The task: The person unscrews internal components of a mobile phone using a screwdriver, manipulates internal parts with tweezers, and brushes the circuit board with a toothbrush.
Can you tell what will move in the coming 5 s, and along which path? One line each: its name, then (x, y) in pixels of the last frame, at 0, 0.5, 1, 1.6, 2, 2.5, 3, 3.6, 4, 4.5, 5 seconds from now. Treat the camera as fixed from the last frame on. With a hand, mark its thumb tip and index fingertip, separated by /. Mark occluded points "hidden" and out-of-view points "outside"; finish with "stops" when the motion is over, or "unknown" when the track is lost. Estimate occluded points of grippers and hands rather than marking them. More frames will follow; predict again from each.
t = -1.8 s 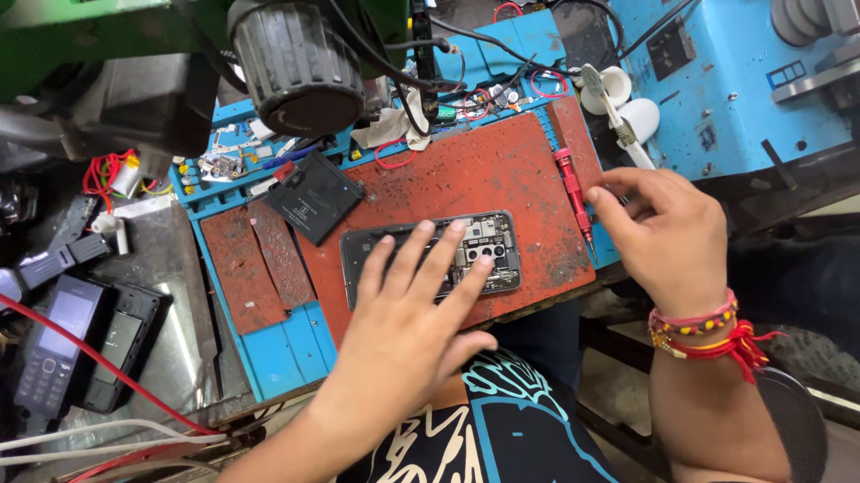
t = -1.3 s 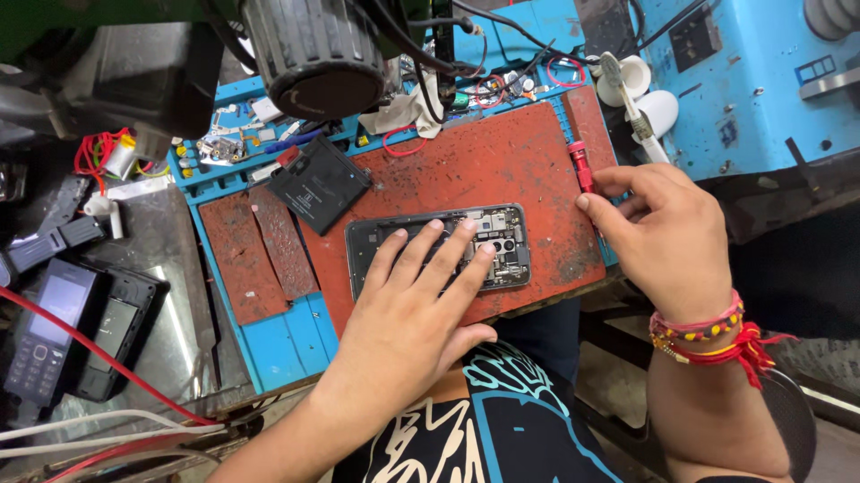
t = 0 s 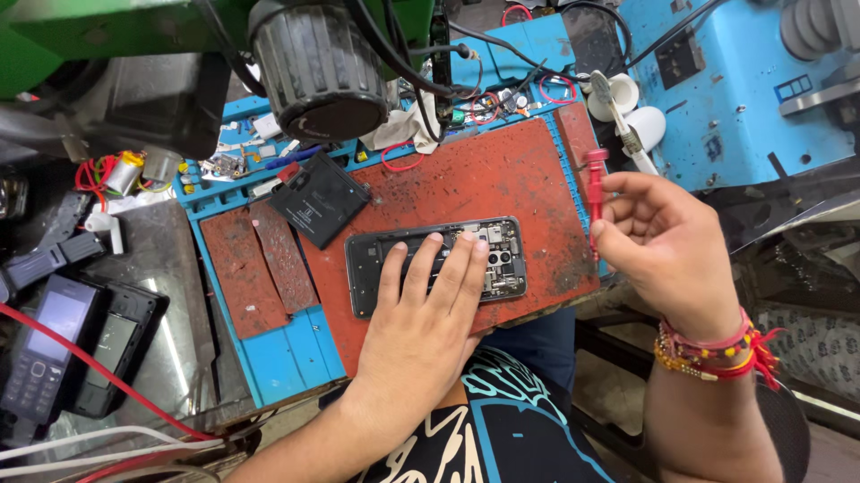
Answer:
red precision screwdriver: (595, 199) (519, 255) (508, 262) (528, 242) (513, 218) (645, 222) (634, 251) (521, 274) (609, 223) (634, 239) (636, 254)
right hand: (596, 224)/(599, 190) (522, 258)/(506, 232) (509, 262)/(500, 229) (516, 247)/(510, 221) (508, 225)/(506, 199) (627, 218)/(604, 217) (597, 242)/(598, 224) (514, 278)/(504, 246) (576, 213)/(575, 189) (615, 227)/(607, 226) (616, 263)/(639, 216)

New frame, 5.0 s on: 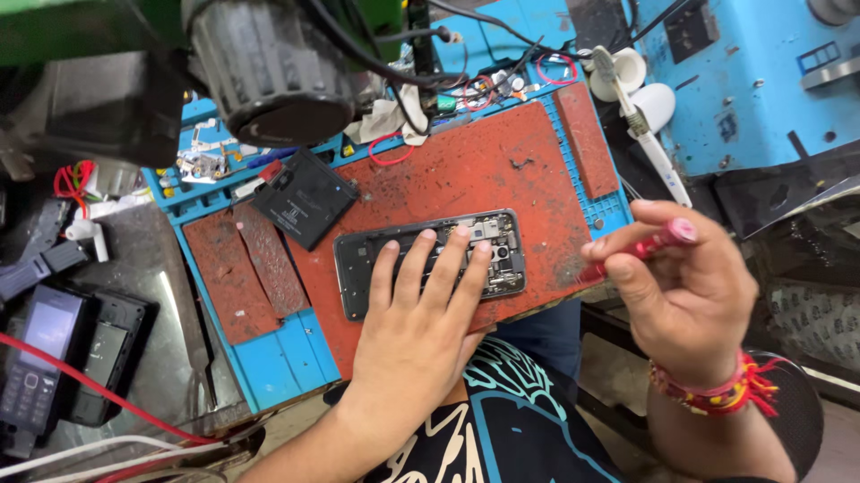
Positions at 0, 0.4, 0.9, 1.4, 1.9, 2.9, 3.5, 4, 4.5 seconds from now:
red precision screwdriver: (640, 250) (635, 273) (578, 294) (582, 261) (525, 290) (428, 289) (389, 283) stops
opened smartphone with exposed circuit board: (429, 264) (423, 267) (415, 272) (452, 253) (448, 255) (431, 256) (428, 264) stops
left hand: (480, 334)/(483, 247) (488, 343)/(471, 262) (408, 332)/(364, 261) (411, 346)/(375, 282) (422, 336)/(361, 250) (425, 332)/(349, 236) stops
right hand: (618, 259)/(643, 209) (621, 291)/(611, 261) (568, 303)/(567, 286) (544, 263)/(558, 226) (534, 299)/(529, 275) (431, 313)/(421, 281) (424, 301)/(404, 281) (425, 307)/(406, 278) (428, 306)/(411, 279)

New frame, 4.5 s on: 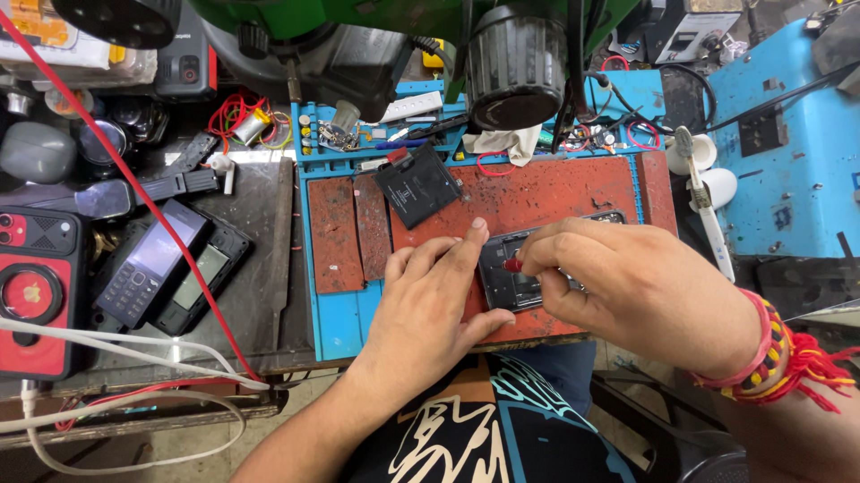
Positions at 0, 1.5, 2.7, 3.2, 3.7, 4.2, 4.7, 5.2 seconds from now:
red precision screwdriver: (515, 266) (512, 264) hidden hidden hidden hidden hidden (815, 221)
opened smartphone with exposed circuit board: (554, 260) (551, 262) (536, 271) (535, 268) (530, 271) (528, 270) (525, 273) (541, 268)
left hand: (507, 325)/(478, 221) (509, 325)/(478, 225) (506, 323)/(478, 223) (507, 321)/(479, 224) (509, 320)/(495, 263) (508, 321)/(481, 228) (509, 329)/(475, 224) (480, 335)/(455, 241)
right hand: (544, 292)/(538, 265) (545, 308)/(538, 273) (564, 292)/(534, 258) (555, 288)/(529, 245) (545, 289)/(537, 259) (544, 282)/(556, 252) (535, 281)/(556, 255) (811, 221)/(826, 224)

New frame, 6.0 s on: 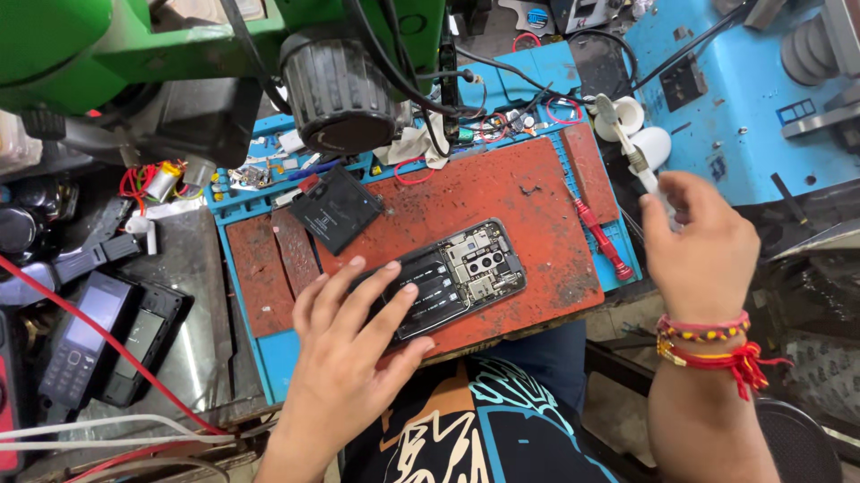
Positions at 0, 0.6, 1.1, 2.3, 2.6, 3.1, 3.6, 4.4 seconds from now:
white toothbrush: (640, 164) (634, 229) (492, 324) (480, 327) (483, 327) (465, 309) (556, 320) (517, 307)
left hand: (426, 347)/(408, 291) (429, 345)/(402, 276) (425, 344)/(413, 288) (426, 346)/(412, 291) (428, 344)/(411, 286) (426, 342)/(409, 283) (418, 346)/(405, 272) (415, 340)/(411, 280)
right hand: (656, 197)/(669, 182) (653, 271)/(648, 230) (512, 375)/(498, 327) (496, 380)/(478, 325) (498, 377)/(483, 329) (484, 363)/(470, 313) (596, 355)/(566, 304) (577, 339)/(525, 293)

